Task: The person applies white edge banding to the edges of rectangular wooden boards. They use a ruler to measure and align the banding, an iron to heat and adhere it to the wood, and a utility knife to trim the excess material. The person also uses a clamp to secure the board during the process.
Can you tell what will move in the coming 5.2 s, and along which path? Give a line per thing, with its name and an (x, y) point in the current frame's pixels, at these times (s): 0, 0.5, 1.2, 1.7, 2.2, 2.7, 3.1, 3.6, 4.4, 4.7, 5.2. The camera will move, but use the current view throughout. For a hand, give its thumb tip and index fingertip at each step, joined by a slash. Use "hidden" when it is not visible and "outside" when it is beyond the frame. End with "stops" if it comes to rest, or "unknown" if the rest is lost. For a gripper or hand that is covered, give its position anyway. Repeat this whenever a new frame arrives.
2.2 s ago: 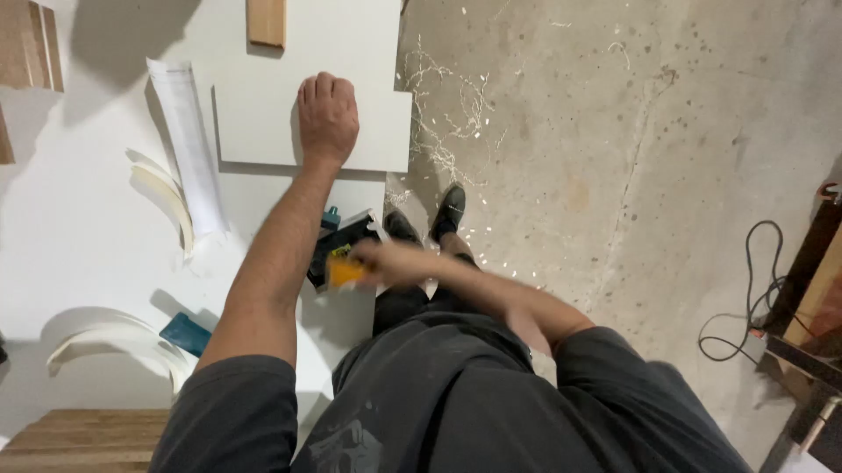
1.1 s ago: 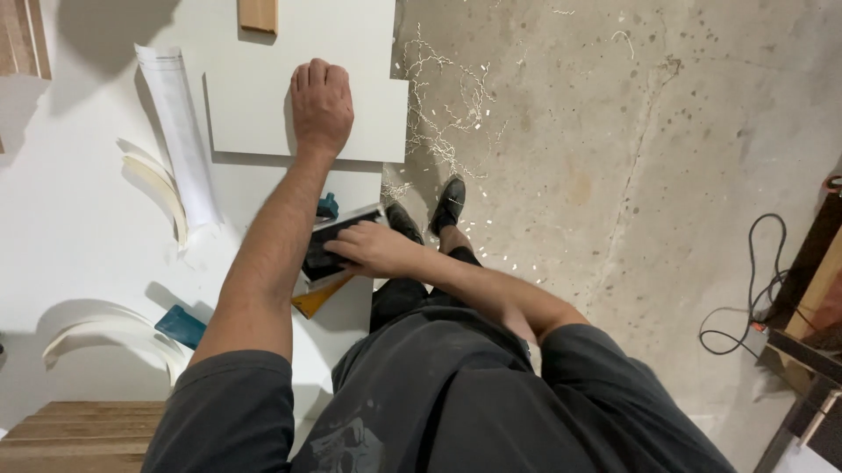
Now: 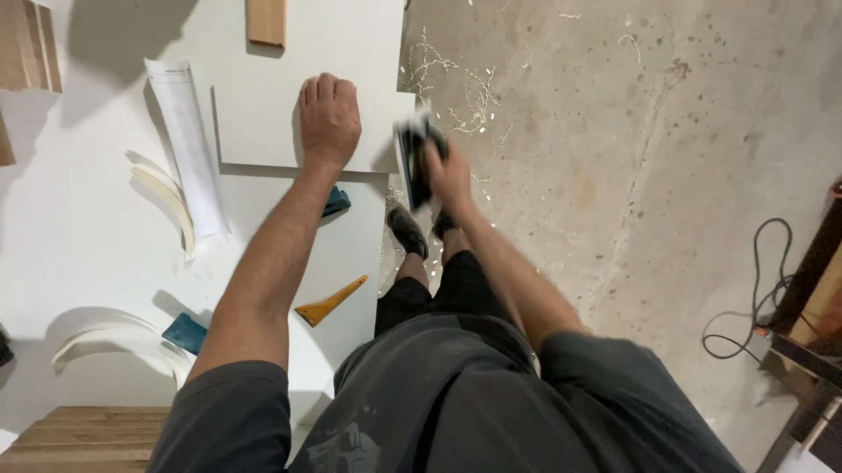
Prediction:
black hand sander: (418, 158) (416, 123) (406, 110) (337, 276) stops
white rectangular board: (314, 129) (314, 129) (314, 129) (314, 129) (314, 129) (314, 129) (314, 129) (314, 129) (322, 122) (239, 120) (250, 137)
left hand: (346, 91)/(347, 96) (348, 92)/(348, 98) (344, 90)/(346, 97) (347, 89)/(348, 93) (347, 91)/(346, 97) (346, 93)/(348, 98) (352, 91)/(348, 101) (353, 89)/(347, 102) (268, 90)/(225, 88) (216, 142)/(190, 141) (255, 156)/(232, 170)
right hand: (429, 145)/(428, 143) (423, 107)/(435, 119) (409, 103)/(423, 106) (319, 308)/(311, 278) (403, 165)/(420, 170) (400, 148)/(407, 153) (407, 166)/(414, 155) (411, 125)/(417, 130) (400, 80)/(399, 80) (376, 83)/(360, 73) (252, 98)/(250, 70)

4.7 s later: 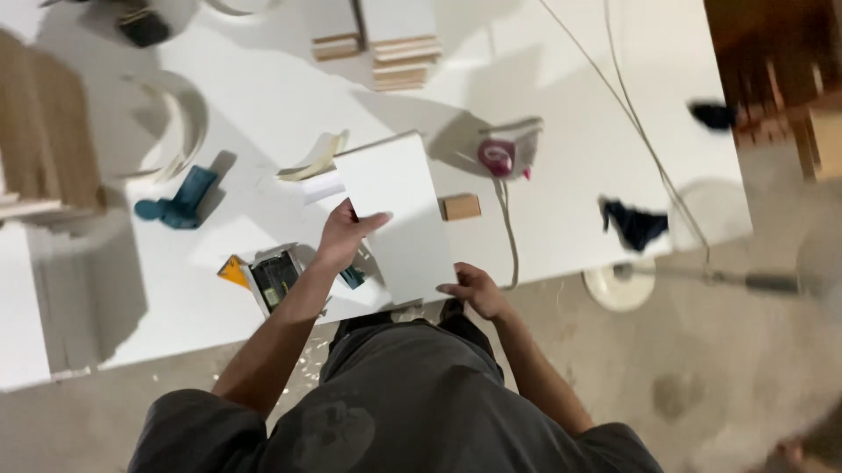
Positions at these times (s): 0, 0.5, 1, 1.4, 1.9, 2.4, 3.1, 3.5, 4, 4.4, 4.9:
white rectangular board: (397, 217) (390, 225) (389, 219) (386, 226) (379, 220) (387, 217) (388, 222) (391, 224) (393, 230) (390, 226) (387, 225)
white edge banding strip: hidden hidden hidden hidden (329, 175) (287, 164) (380, 207) (385, 211) (386, 218) stops
folded white paper sheet: (322, 189) (322, 189) (322, 189) (322, 189) (322, 189) (322, 189) (322, 189) (322, 189) (322, 189) (369, 175) (369, 153)
left hand: (385, 215)/(377, 193) (381, 236)/(367, 223) (371, 242)/(358, 220) (280, 177)/(287, 175) (282, 183)/(279, 187) (278, 171)/(272, 168) (342, 230)/(336, 219) (346, 235)/(353, 226) (352, 248)/(357, 245) (343, 184)/(343, 178) (350, 150)/(348, 150)
right hand: (444, 290)/(447, 278) (413, 222)/(428, 217) (407, 230)/(412, 200) (407, 216)/(402, 186) (407, 209)/(402, 186) (410, 208)/(407, 186) (420, 200)/(418, 182) (422, 201)/(422, 191) (426, 206)/(423, 201) stops

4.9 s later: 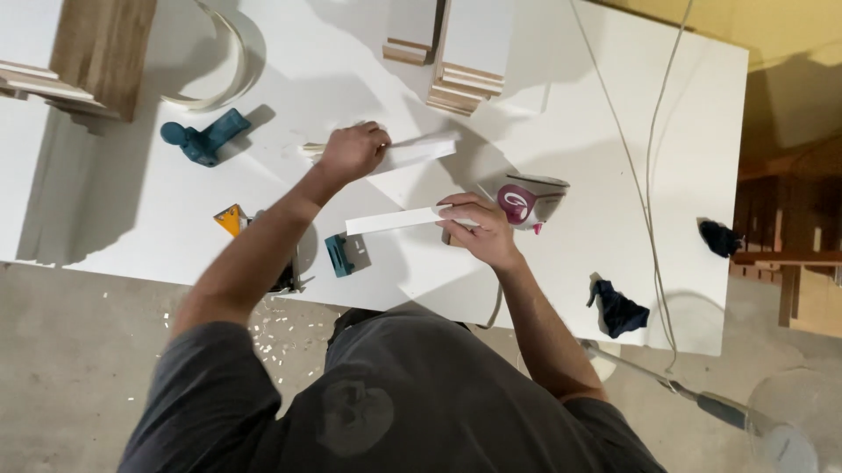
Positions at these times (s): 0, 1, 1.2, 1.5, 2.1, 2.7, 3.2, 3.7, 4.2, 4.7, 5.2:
white rectangular board: (397, 226) (418, 227) (420, 228) (417, 235) (406, 232) (406, 233) (404, 233) (399, 236) (417, 235) stops
folded white paper sheet: (401, 154) (407, 207) (407, 209) (407, 206) (400, 208) (388, 212) (385, 214) (388, 218) (416, 220) (423, 220) (421, 228)
purple and white clothes iron: (529, 201) (529, 201) (529, 201) (529, 201) (529, 201) (529, 201) (529, 201) (529, 201) (529, 201) (529, 201) (546, 192)
left hand: (385, 144)/(383, 144) (403, 214)/(403, 210) (402, 215)/(402, 212) (401, 213)/(399, 213) (374, 221)/(377, 223) (373, 247)/(366, 244) (390, 228)/(377, 206) (344, 245)/(326, 173) (399, 217)/(393, 226) (398, 211)/(390, 224) (392, 210)/(388, 222)
right hand: (441, 221)/(442, 215) (440, 205)/(446, 202) (444, 212)/(446, 207) (434, 241)/(439, 238) (437, 207)/(438, 207) (439, 208)/(444, 213) (438, 208)/(444, 213) (437, 209)/(443, 213) (440, 211)/(443, 214) (531, 247)/(539, 224) (553, 202)/(566, 197)

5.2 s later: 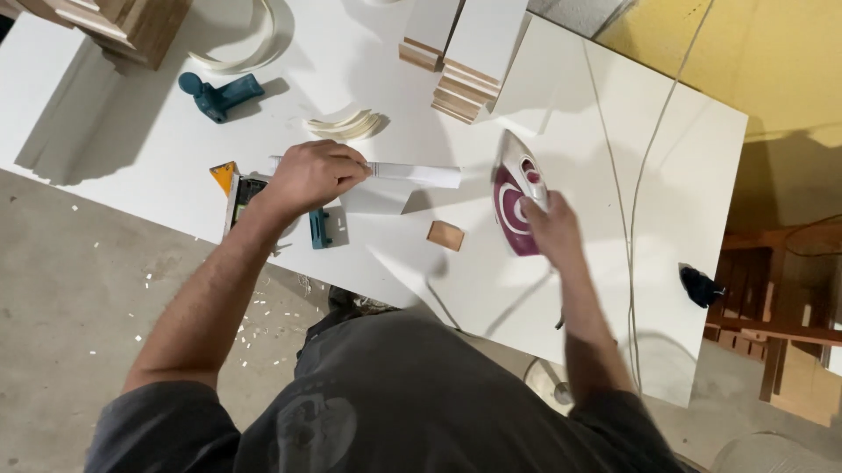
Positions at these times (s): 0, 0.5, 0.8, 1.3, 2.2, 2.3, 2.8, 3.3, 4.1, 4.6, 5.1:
white rectangular board: (375, 194) (368, 190) (363, 185) (340, 181) (360, 200) (365, 201) (363, 194) (365, 216) (361, 195) (351, 207) (372, 183)
folded white paper sheet: (375, 171) (364, 165) (350, 156) (255, 138) stops
purple and white clothes iron: (520, 193) (445, 170) (417, 157) (361, 140) (289, 128) (308, 126) (332, 126) (266, 125) (302, 111) (255, 124) (476, 135)
left hand: (363, 170)/(357, 181) (366, 175)/(365, 179) (366, 176)/(367, 177) (275, 183)/(256, 127) (365, 199)/(366, 192) (364, 198)/(373, 184) (367, 193)/(361, 186) (367, 212)/(361, 207) (364, 193)/(356, 184) (358, 196)/(351, 193) (374, 188)/(362, 177)
right hand: (521, 199)/(537, 200) (451, 161)/(486, 162) (432, 150)/(468, 146) (392, 150)/(432, 139) (336, 147)/(374, 136) (363, 150)/(402, 141) (387, 155)/(425, 143) (312, 152)/(349, 134) (387, 160)/(422, 145) (322, 158)/(358, 138) (525, 158)/(549, 168)

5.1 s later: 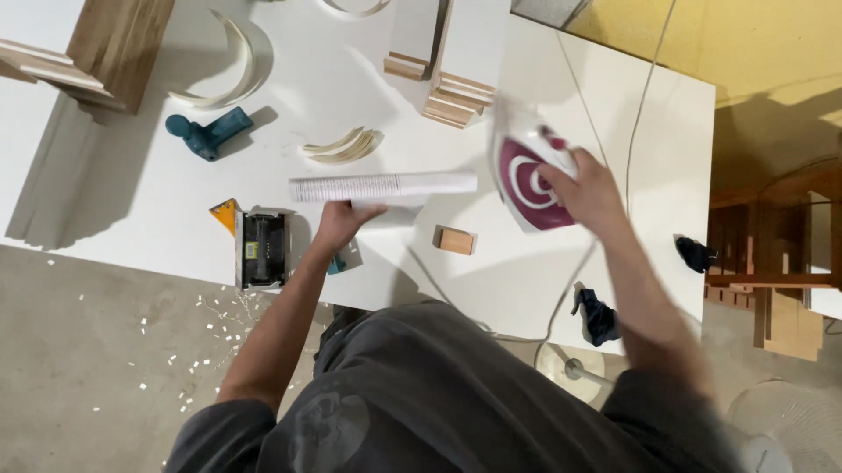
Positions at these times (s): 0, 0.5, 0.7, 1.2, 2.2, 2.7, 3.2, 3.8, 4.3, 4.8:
white rectangular board: (388, 205) (393, 201) (390, 200) (400, 185) (408, 229) (388, 237) (388, 235) (408, 235) (373, 242) (410, 237)
white edge banding strip: hidden hidden hidden (392, 153) (405, 225) (378, 234) (379, 232) (402, 232) stops
purple and white clothes iron: (534, 171) (562, 193) (562, 200) (544, 221) stops
small wooden block: (455, 240) (455, 240) (455, 240) (455, 240) (464, 214) (403, 229) (408, 233) (452, 226) (374, 235) (493, 249)
left hand: (388, 208)/(373, 198) (380, 203)/(372, 188) (362, 195)/(354, 178) (401, 208)/(382, 188) (406, 244)/(401, 223) (404, 247)/(399, 230) (403, 246)/(398, 227) (406, 248)/(402, 227) (394, 254)/(390, 237) (408, 250)/(403, 227)
right hand: (541, 165)/(562, 170) (543, 217)/(559, 208) (536, 221)/(556, 209) (513, 256)/(514, 262) (461, 236)/(455, 200) (404, 246)/(389, 211) (405, 249)/(393, 210) (451, 244)/(441, 213) (371, 253)/(359, 213) (494, 262)/(493, 235)

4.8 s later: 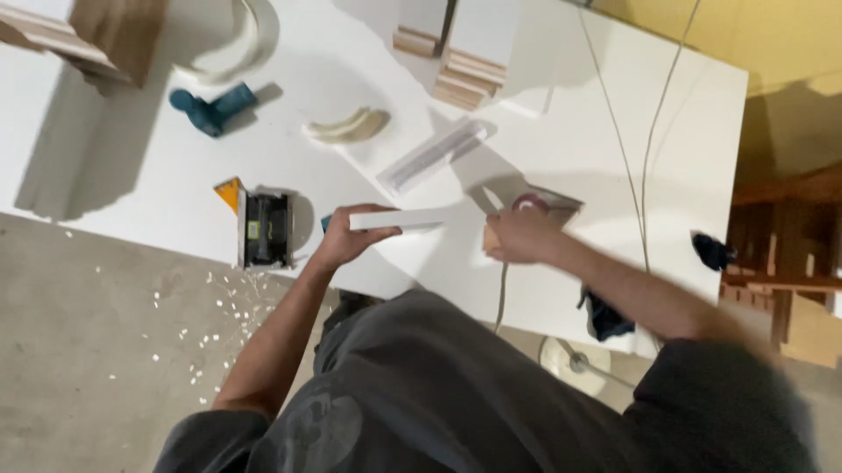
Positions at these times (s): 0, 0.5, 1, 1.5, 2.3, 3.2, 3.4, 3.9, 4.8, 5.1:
white rectangular board: (401, 222) (394, 191) (394, 192) (391, 193) (385, 196) (385, 195) (385, 198) (396, 207) (410, 207) (391, 200)
white edge banding strip: (400, 218) (392, 176) (394, 183) (391, 182) (383, 180) (377, 177) (360, 179) hidden hidden (387, 184)
small wooden block: (492, 238) (438, 223) (444, 228) stops
teal edge banding end cutter with knob: (212, 109) (212, 109) (211, 106) (236, 79) (398, 125) (426, 158) (429, 162) (432, 180) (436, 176) (480, 179)
left hand: (400, 235)/(397, 211) (384, 198)/(382, 173) (217, 116)/(182, 125) (215, 63)/(215, 49) (415, 138)/(416, 112) (429, 180)/(448, 122) (420, 186)/(440, 128) (411, 195)/(412, 164) (404, 197)/(416, 152) (358, 202)/(356, 137)
right hand: (491, 251)/(492, 223) (426, 231)/(443, 200) (410, 202)/(424, 188) (408, 197)/(416, 191) (410, 200)/(415, 188) (408, 197)/(420, 188) (408, 196)/(420, 190) (413, 203)/(424, 196) (438, 196)/(445, 172) (465, 220)/(515, 162)

